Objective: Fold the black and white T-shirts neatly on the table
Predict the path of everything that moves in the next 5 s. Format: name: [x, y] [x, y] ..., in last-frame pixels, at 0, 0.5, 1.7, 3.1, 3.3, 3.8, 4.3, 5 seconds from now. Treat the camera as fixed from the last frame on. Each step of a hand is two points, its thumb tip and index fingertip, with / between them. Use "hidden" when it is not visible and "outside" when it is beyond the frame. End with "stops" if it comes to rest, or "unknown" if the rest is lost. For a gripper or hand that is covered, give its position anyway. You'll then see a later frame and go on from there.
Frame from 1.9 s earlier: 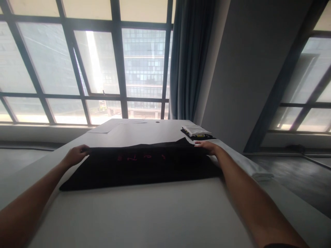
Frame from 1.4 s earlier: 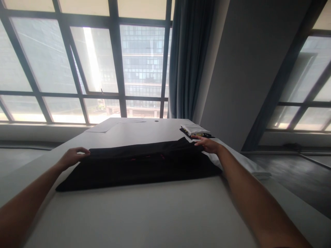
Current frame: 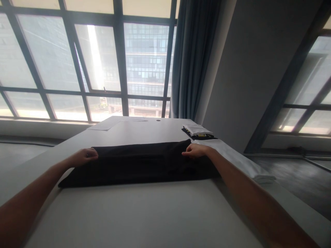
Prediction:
black T-shirt: [141, 163] [142, 164] [140, 167] [128, 152] [129, 153] [137, 151] [162, 156] [162, 157]
right hand: [181, 157]/[188, 159] [188, 162]/[192, 159] [186, 141]/[185, 141] [156, 128]/[158, 124] [155, 147]/[151, 144] [159, 152]/[155, 150] [187, 151]/[182, 150] [182, 171]/[178, 170]

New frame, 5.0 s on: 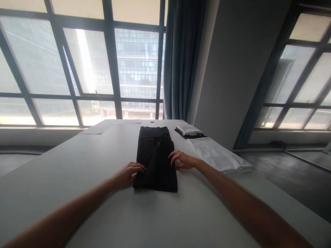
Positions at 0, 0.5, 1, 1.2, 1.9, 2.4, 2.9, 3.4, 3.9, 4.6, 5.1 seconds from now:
black T-shirt: [156, 156] [159, 159] [159, 149] stops
left hand: [138, 175]/[145, 174] [136, 180]/[146, 179] [143, 147]/[141, 152] [145, 147]/[141, 144] [142, 155]/[142, 147] [152, 153]/[151, 147] [151, 150]/[147, 146] [145, 148]/[142, 144] [140, 146]/[141, 142] [138, 144]/[138, 142] [143, 142]/[145, 140]
right hand: [175, 168]/[171, 167] [187, 173]/[179, 169] [175, 150]/[176, 151] [170, 145]/[172, 146] [170, 151]/[170, 148] [165, 148]/[164, 144] [161, 152]/[165, 146] [172, 146]/[172, 142] [169, 143]/[167, 140] [171, 139]/[169, 137] [166, 140]/[166, 138]

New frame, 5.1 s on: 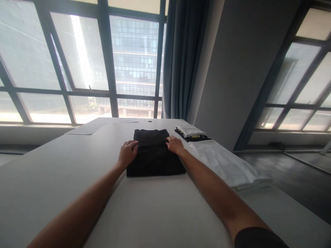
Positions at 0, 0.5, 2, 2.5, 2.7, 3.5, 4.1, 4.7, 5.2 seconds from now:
left hand: [138, 146]/[140, 143] [142, 154]/[139, 147] [133, 159]/[132, 161] [137, 151]/[135, 146] [135, 150]/[133, 144] [144, 161]/[138, 154] [125, 180]/[136, 168] [128, 164]/[128, 167] [127, 131]/[126, 139]
right hand: [165, 143]/[165, 140] [161, 153]/[163, 146] [185, 167]/[183, 166] [180, 166]/[180, 164] [180, 166]/[179, 164] [168, 162]/[169, 155] [183, 169]/[174, 156] [181, 159]/[179, 159] [165, 133]/[166, 138]

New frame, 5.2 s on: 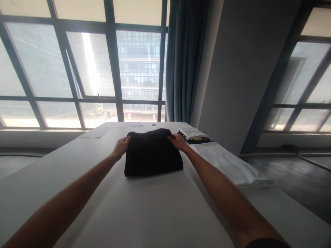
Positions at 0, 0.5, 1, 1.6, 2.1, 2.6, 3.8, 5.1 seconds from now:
left hand: [133, 135]/[132, 142] [137, 144]/[134, 145] [141, 162]/[138, 156] [151, 152]/[148, 149] [146, 148]/[139, 144] [155, 161]/[150, 154] [126, 156]/[124, 155] [126, 157]/[124, 155]
right hand: [167, 136]/[168, 140] [166, 145]/[168, 145] [170, 149]/[170, 145] [155, 153]/[157, 148] [161, 149]/[163, 145] [156, 153]/[161, 148] [164, 148]/[172, 143] unknown

